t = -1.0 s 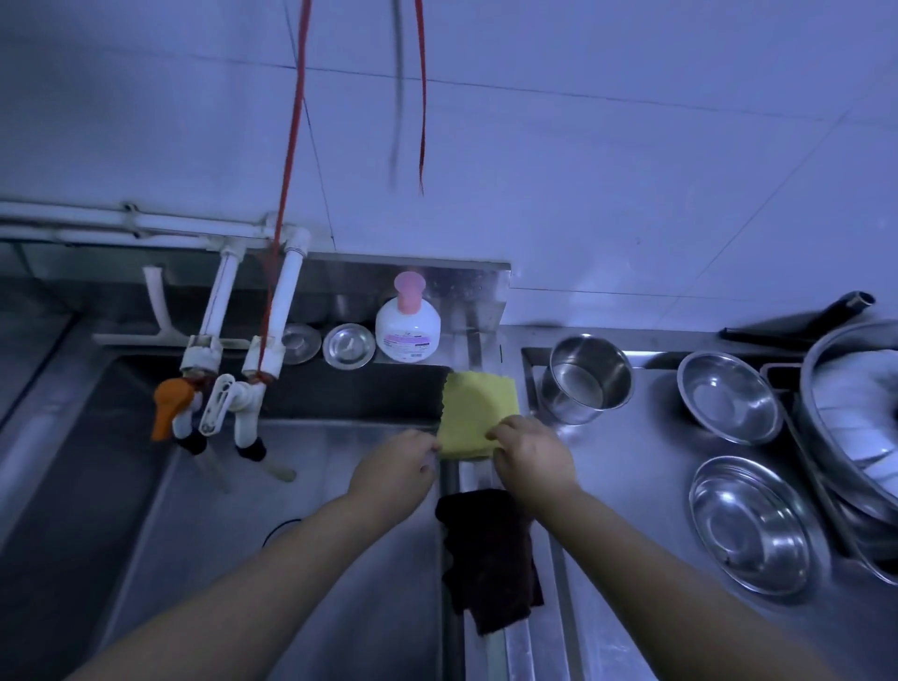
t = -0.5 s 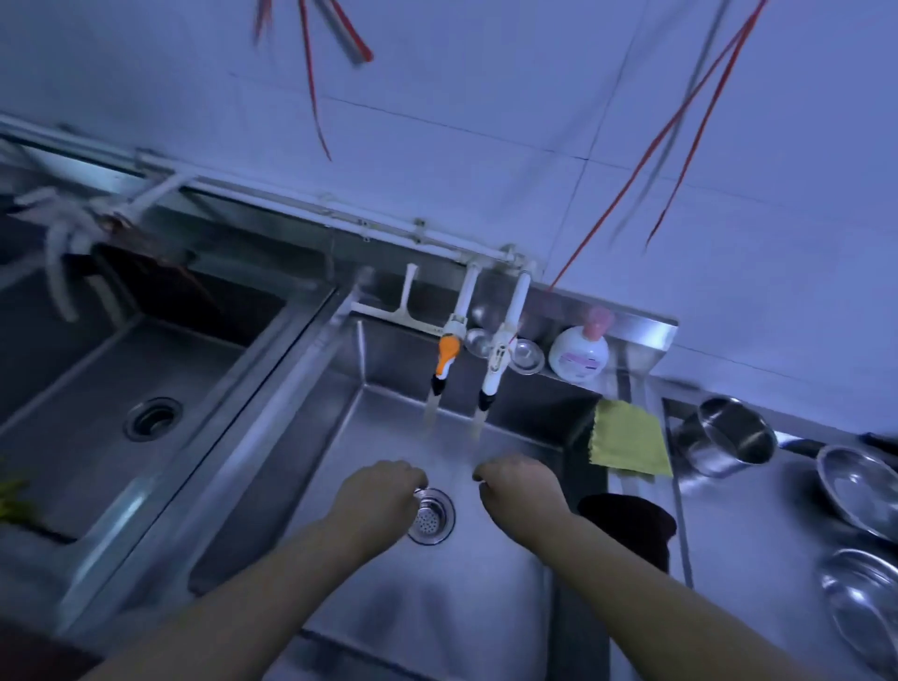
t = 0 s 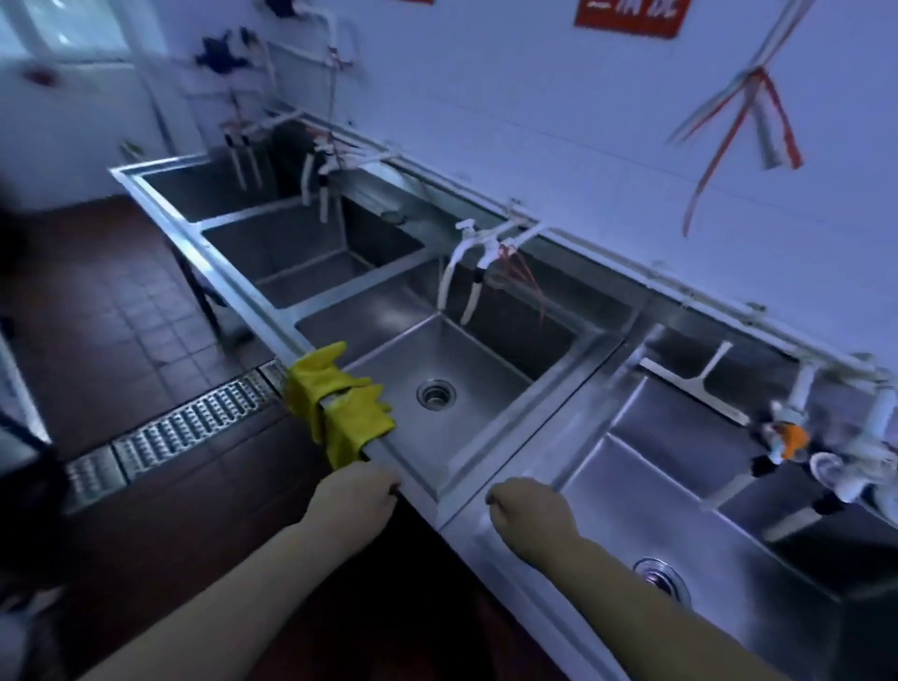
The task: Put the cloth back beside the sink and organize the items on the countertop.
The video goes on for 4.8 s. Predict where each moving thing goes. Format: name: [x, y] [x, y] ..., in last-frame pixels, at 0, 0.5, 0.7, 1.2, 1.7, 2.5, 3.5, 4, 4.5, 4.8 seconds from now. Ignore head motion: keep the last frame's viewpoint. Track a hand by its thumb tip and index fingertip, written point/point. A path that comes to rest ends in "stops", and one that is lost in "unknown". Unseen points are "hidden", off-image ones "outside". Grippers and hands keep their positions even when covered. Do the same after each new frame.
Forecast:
yellow rubber glove: [317, 383] [317, 383] [317, 383] [317, 383] [326, 386] [323, 390] [506, 525] outside outside [891, 654]
yellow rubber glove: [356, 423] [356, 423] [356, 423] [356, 423] [350, 427] [346, 435] [492, 530] outside outside outside
left hand: [384, 483]/[395, 475] [263, 451]/[273, 437] [288, 404]/[297, 396] [341, 388]/[333, 386] [301, 350]/[298, 344] [306, 344]/[302, 333] [564, 472]/[536, 458] outside outside [885, 612]/[889, 583]
right hand: [491, 495]/[484, 499] [377, 422]/[391, 433] [371, 391]/[378, 402] [396, 373]/[393, 381] [359, 376]/[361, 388] [358, 383]/[359, 390] [539, 499]/[536, 476] outside outside outside

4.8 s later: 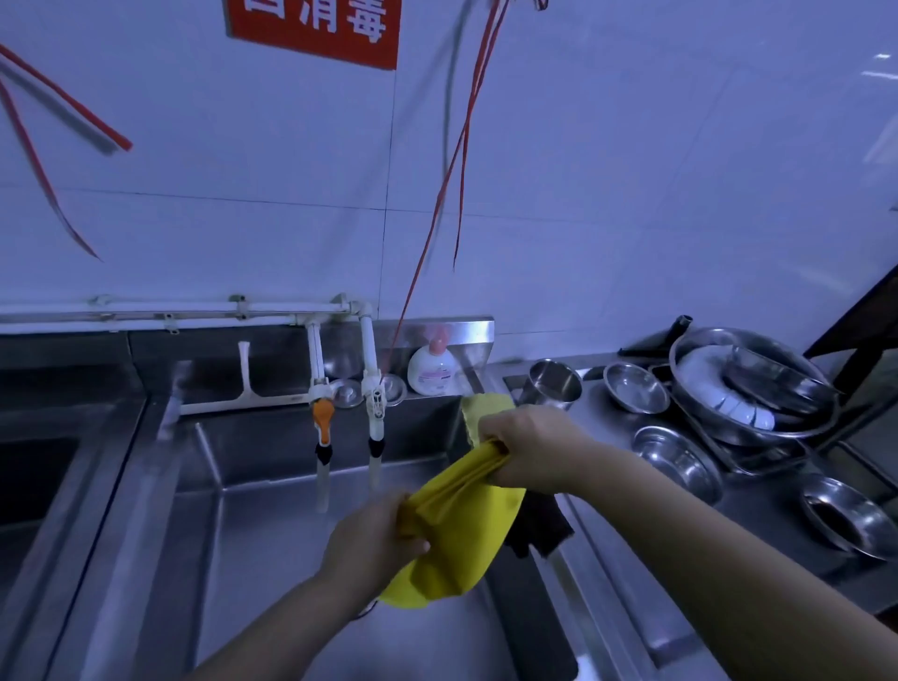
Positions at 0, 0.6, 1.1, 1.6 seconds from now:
yellow rubber glove: [456, 531] [419, 325] [441, 326] [415, 347]
yellow rubber glove: [466, 539] [432, 331] [449, 330] [423, 349]
left hand: [426, 538]/[416, 513] [371, 279]/[373, 274] [411, 291]/[425, 283] [390, 312]/[390, 316]
right hand: [489, 465]/[497, 453] [453, 327]/[474, 317] [463, 329]/[484, 324] [443, 348]/[452, 327]

